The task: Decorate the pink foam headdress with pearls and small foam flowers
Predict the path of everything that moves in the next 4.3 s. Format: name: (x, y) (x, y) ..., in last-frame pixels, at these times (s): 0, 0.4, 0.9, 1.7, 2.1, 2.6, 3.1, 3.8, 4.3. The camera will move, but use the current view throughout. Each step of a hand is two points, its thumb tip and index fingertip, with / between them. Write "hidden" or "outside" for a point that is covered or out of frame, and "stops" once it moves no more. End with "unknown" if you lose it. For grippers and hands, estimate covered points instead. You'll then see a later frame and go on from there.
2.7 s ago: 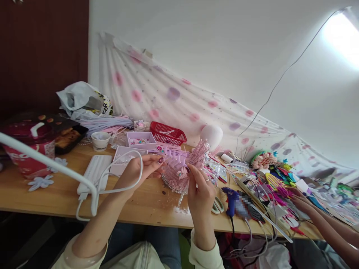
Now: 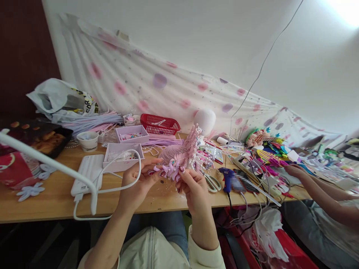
lilac pipe-cleaner frond ornament: (168, 171) (168, 172) (169, 170) (169, 167) (174, 169) (179, 169) (178, 169) (150, 170) (156, 192)
left hand: (168, 172)/(161, 161) (165, 170)/(161, 161) (165, 170)/(161, 162) (163, 166)/(156, 162) (168, 171)/(163, 170) (169, 173)/(165, 170) (167, 174)/(162, 162) (154, 173)/(150, 169) (161, 190)/(163, 180)
right hand: (179, 169)/(178, 181) (178, 170)/(176, 180) (179, 170)/(175, 180) (176, 178)/(170, 177) (188, 176)/(182, 170) (197, 176)/(192, 169) (196, 177)/(191, 170) (192, 179)/(193, 172) (177, 188)/(170, 184)

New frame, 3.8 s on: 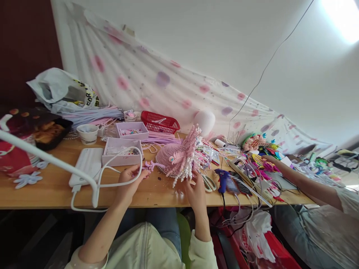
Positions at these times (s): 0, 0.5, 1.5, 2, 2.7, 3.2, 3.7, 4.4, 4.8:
lilac pipe-cleaner frond ornament: (149, 166) (154, 187) (146, 175) (159, 159) (158, 143) (161, 146) (160, 144) (162, 151) (163, 154)
pink pearl-decorated headdress: (182, 157) (182, 157) (182, 157) (184, 155) (181, 152) (181, 152) (179, 146) (180, 149) (179, 150)
left hand: (153, 169)/(149, 165) (159, 185)/(161, 176) (154, 166)/(152, 167) (164, 150)/(161, 153) (157, 150)/(158, 151) (157, 153)/(160, 152) (157, 150)/(159, 151) (158, 151)/(161, 152) (158, 153)/(161, 154)
right hand: (189, 178)/(190, 171) (175, 185)/(169, 180) (205, 180)/(198, 178) unknown

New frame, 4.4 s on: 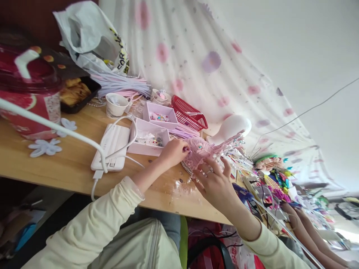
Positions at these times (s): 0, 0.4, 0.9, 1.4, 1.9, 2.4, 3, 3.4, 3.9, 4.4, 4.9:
lilac pipe-cleaner frond ornament: (192, 152) (192, 155) (187, 154) (189, 152) (198, 148) (195, 147) (195, 150) (195, 150) (195, 147) stops
left hand: (187, 151)/(189, 152) (187, 153)/(189, 154) (181, 156)/(182, 158) (184, 155)/(184, 156) (192, 152)/(191, 153) (188, 154)/(190, 155) (191, 156)/(192, 156) (190, 158)/(192, 157) (189, 154)/(191, 158) (189, 153)/(191, 156) (186, 156)/(189, 160)
right hand: (195, 175)/(194, 174) (195, 175)/(194, 175) (193, 175)/(192, 173) (193, 175)/(192, 174) (194, 175)/(192, 174) (194, 175)/(191, 174) (193, 175)/(190, 173) (192, 175)/(190, 174) (196, 196)/(192, 194) (206, 211)/(200, 210) (200, 211)/(195, 211)

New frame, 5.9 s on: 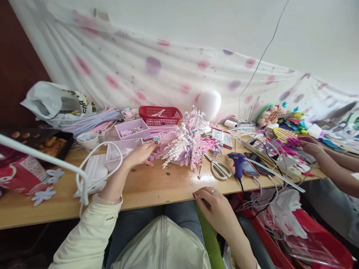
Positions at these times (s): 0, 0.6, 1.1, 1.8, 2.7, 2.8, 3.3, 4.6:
lilac pipe-cleaner frond ornament: (156, 149) (160, 148) (147, 150) (153, 170) stops
blue hot glue gun: (238, 161) (238, 161) (240, 160) (203, 184) (201, 180) (200, 181) (194, 183) (199, 182)
left hand: (161, 145)/(163, 149) (165, 158)/(163, 158) (149, 149)/(145, 149) (144, 175)/(148, 171) (146, 177)/(149, 171) (146, 177)/(150, 171) (147, 177)/(150, 172) (147, 178)/(148, 174)
right hand: (197, 194)/(195, 199) (246, 173)/(257, 174) (233, 159)/(235, 164) (197, 185)/(191, 192) (190, 181)/(190, 186) unknown

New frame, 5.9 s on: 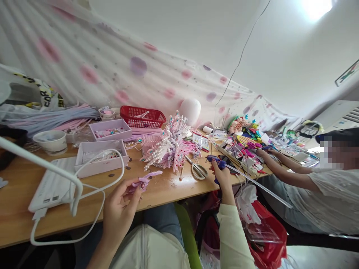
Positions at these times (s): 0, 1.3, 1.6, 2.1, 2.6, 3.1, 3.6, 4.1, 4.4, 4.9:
lilac pipe-cleaner frond ornament: (143, 182) (102, 169) (127, 166) (148, 159) (150, 159) (151, 158) (153, 150) (156, 146) (155, 147) (154, 149)
pink pearl-decorated headdress: (169, 147) (158, 143) (159, 146) stops
blue hot glue gun: (218, 163) hidden (212, 170) stops
left hand: (141, 185)/(140, 182) (102, 171)/(106, 171) (126, 167)/(130, 165) (143, 160)/(145, 162) (145, 162)/(148, 163) (147, 159)/(148, 161) (153, 153)/(153, 152) (155, 151)/(155, 150) (154, 154)/(156, 155) (155, 155)/(157, 155)
right hand: (212, 159)/(211, 169) (152, 168)/(151, 163) (159, 159)/(159, 164) (163, 163)/(161, 165) (166, 163)/(163, 165) (164, 162)/(161, 165) stops

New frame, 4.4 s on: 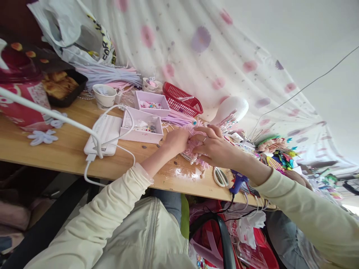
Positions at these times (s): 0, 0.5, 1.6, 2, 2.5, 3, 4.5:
lilac pipe-cleaner frond ornament: (190, 136) (188, 138) (184, 149) (183, 150) (180, 150) (179, 149) (175, 152)
left hand: (187, 143)/(187, 144) (188, 145)/(189, 144) (182, 150)/(188, 147) (183, 150)/(186, 146) (177, 151)/(183, 147) (180, 151)/(181, 149) (168, 158)/(171, 145)
right hand: (198, 154)/(191, 155) (197, 155)/(192, 155) (196, 156)/(189, 155) (192, 164)/(187, 159) (225, 182)/(221, 200) (207, 169)/(210, 165) (200, 171)/(203, 164)

